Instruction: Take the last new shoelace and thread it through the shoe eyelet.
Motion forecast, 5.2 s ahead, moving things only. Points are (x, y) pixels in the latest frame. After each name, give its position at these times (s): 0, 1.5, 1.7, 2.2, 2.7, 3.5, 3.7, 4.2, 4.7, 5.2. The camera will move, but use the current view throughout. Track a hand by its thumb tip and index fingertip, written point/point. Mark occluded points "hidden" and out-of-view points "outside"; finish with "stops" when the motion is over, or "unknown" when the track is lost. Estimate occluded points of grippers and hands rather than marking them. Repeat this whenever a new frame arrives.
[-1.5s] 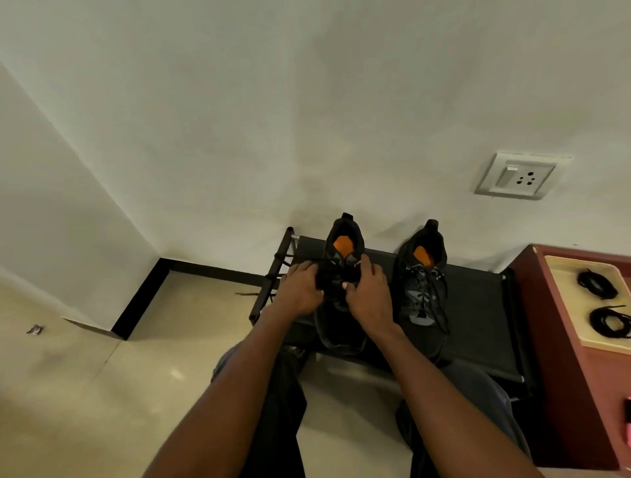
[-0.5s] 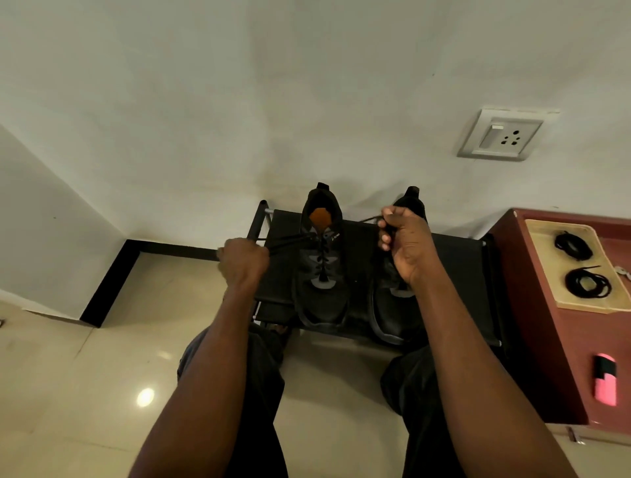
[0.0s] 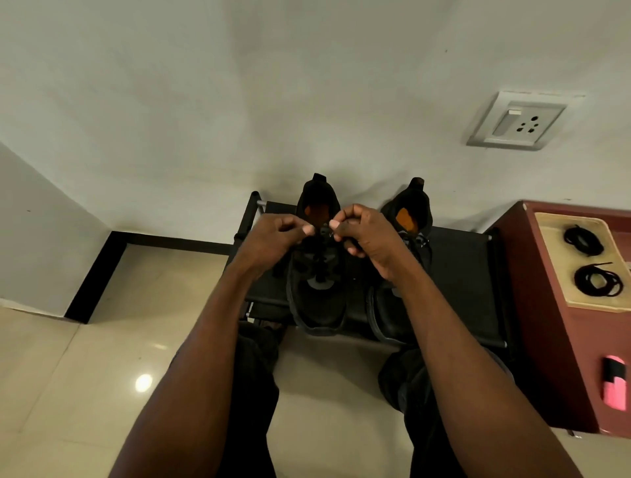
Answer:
black shoelace: (322, 234) (319, 228) (319, 226) (324, 227) (331, 228) (330, 233) (333, 234) (329, 240) (401, 123) (337, 237)
left hand: (311, 228)/(314, 231) (314, 222)/(319, 219) (314, 223)/(318, 220) (312, 224)/(316, 221) (318, 228)/(323, 228) (321, 226)/(322, 224) (319, 231)/(327, 230) (319, 252)/(320, 216) (324, 252)/(312, 210) (322, 252)/(313, 211)
right hand: (332, 225)/(336, 224) (324, 225)/(324, 220) (323, 222)/(328, 217) (341, 233)/(326, 219) (344, 233)/(333, 224) (338, 238)/(338, 218) (342, 243)/(339, 229) (335, 233)/(331, 241) outside (343, 239)/(338, 242)

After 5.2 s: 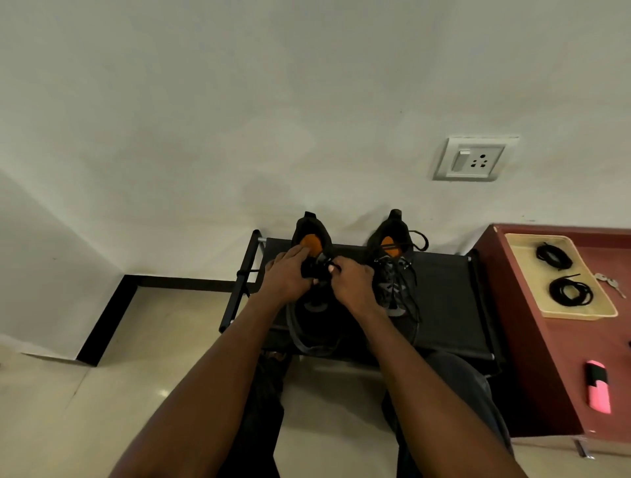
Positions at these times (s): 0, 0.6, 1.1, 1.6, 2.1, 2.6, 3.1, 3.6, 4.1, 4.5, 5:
black shoelace: (328, 266) (335, 223) (315, 267) (314, 265) (312, 266) (312, 268) (309, 211) (310, 106) (307, 84) (312, 67) (311, 61)
left hand: (316, 281)/(306, 244) (318, 280)/(307, 245) (304, 266)/(295, 280) (301, 254)/(303, 266) (288, 261)/(289, 272) (293, 265)/(293, 268) (274, 125)/(294, 130) outside outside outside outside
right hand: (334, 268)/(330, 271) (353, 188)/(344, 208) (327, 259)/(329, 251) (325, 256)/(327, 271) (331, 257)/(335, 269) (329, 261)/(335, 266) (348, 121)/(334, 131) outside outside outside outside

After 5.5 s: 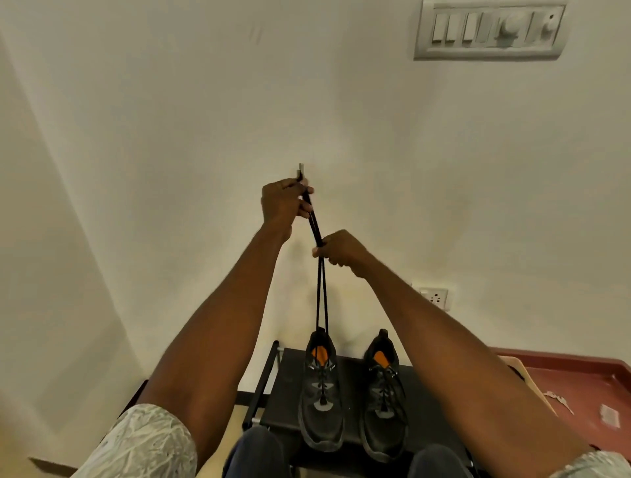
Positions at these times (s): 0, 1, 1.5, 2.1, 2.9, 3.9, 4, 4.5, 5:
black shoelace: (320, 261) (319, 305) (316, 292) (321, 292) (320, 275) (323, 269) (320, 268) (313, 277) (312, 282)
left hand: (304, 186)/(306, 188) (318, 256)/(320, 267) (311, 244)/(319, 256) (324, 242)/(318, 258) (318, 220)/(319, 216) (333, 226)/(325, 221) (328, 221)/(321, 214) (309, 221)/(304, 228) (305, 225)/(310, 228)
right hand: (315, 256)/(321, 259) (319, 362)/(325, 365) (311, 379)/(326, 376) (312, 381)/(325, 380) (321, 223)/(319, 225) (326, 198)/(326, 200) (320, 196)/(320, 200) (314, 242)/(315, 240) (314, 226)/(313, 235)

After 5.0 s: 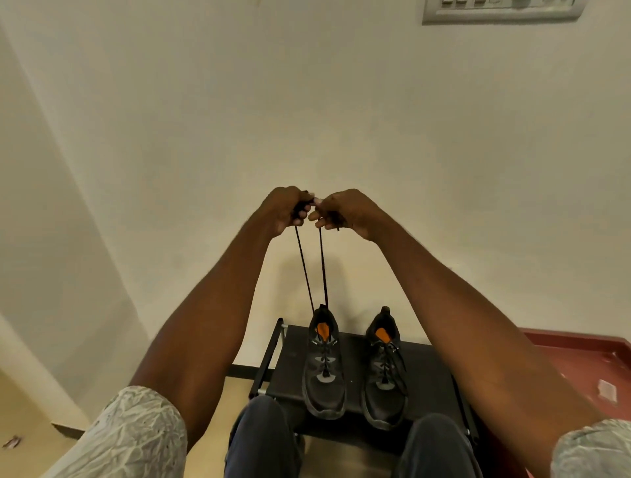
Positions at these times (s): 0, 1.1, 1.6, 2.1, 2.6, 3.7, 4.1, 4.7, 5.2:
black shoelace: (314, 256) (321, 294) (326, 325) (323, 338) (325, 340) (327, 337) (326, 338) (329, 329) (331, 325)
left hand: (308, 200)/(313, 203) (270, 301)/(272, 301) (289, 288)/(289, 302) (283, 335)/(280, 331) (284, 341)/(256, 336) (316, 334)/(316, 344) (312, 335)/(311, 345) (321, 315)/(323, 326) (328, 321)/(331, 321)
right hand: (316, 201)/(315, 210) (372, 280)/(382, 295) (360, 287)/(371, 300) (373, 333)/(379, 342) (350, 329)/(350, 314) (338, 331)/(341, 343) (339, 334)/(343, 344) (333, 318)/(332, 325) (333, 319)/(328, 323)

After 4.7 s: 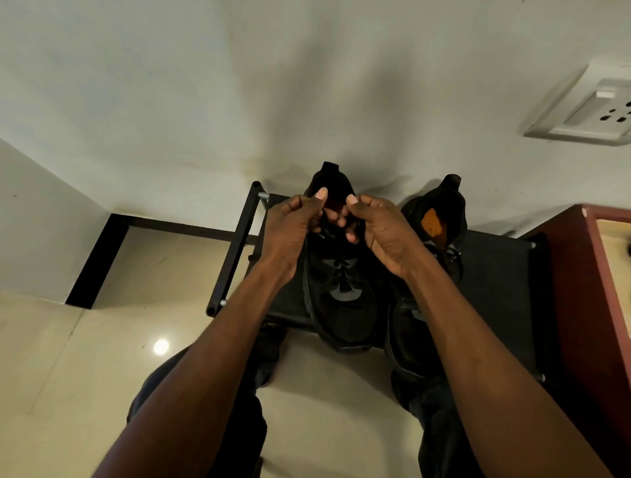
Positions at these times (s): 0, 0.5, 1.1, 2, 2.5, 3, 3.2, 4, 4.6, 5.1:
black shoelace: (335, 225) (340, 215) (341, 214) (344, 213) (346, 212) (343, 219) (341, 222) (345, 219) (333, 229) (340, 239)
left hand: (322, 193)/(325, 213) (335, 204)/(342, 203) (341, 206)/(342, 194) (336, 209)/(321, 199) (342, 209)/(338, 208) (339, 207)/(337, 214) (338, 212)/(340, 220) (330, 203)/(337, 212) (300, 193)/(305, 205) (308, 191)/(311, 197)
right hand: (345, 199)/(343, 214) (345, 201)/(335, 205) (346, 201)/(334, 202) (346, 215)/(345, 207) (343, 217)/(349, 212) (351, 223)/(342, 224) (351, 219)/(348, 222) (368, 193)/(365, 212) (366, 246)/(362, 252) (387, 240)/(390, 253)

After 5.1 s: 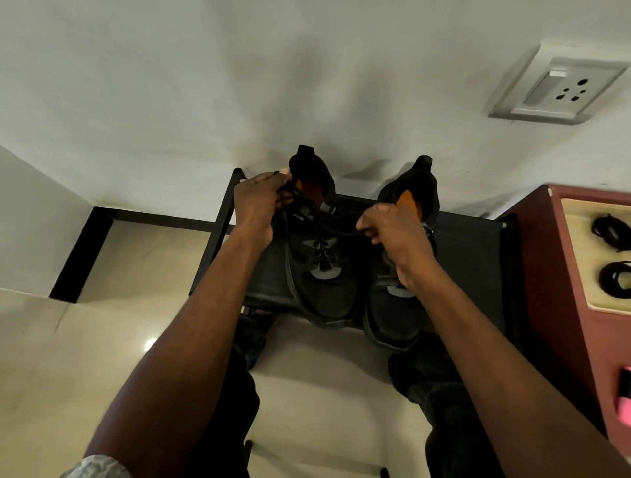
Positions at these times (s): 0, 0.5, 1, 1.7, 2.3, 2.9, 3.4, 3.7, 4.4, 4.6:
black sneaker with orange insole: (318, 244) (318, 244) (318, 244) (318, 244) (318, 244) (310, 245) (324, 242) (324, 243) (323, 257) (322, 260)
black shoelace: (317, 219) (317, 215) (319, 212) (314, 215) (308, 217) (309, 222) (327, 236) (325, 231) (324, 245) (324, 247)
left hand: (287, 174)/(289, 180) (267, 158)/(274, 169) (286, 172)/(283, 180) (272, 161)/(260, 180) (274, 181)/(251, 188) (306, 234)/(290, 227) (313, 247)/(307, 209) (283, 243)/(302, 211) (295, 237)/(315, 222) (292, 231)/(301, 223)
right hand: (363, 219)/(365, 232) (369, 187)/(373, 202) (371, 189)/(374, 206) (362, 214)/(381, 216) (373, 229)/(376, 244) (294, 282)/(313, 310) (401, 226)/(420, 214) (403, 220)/(421, 224) (396, 222)/(410, 233) (405, 210)/(401, 183)

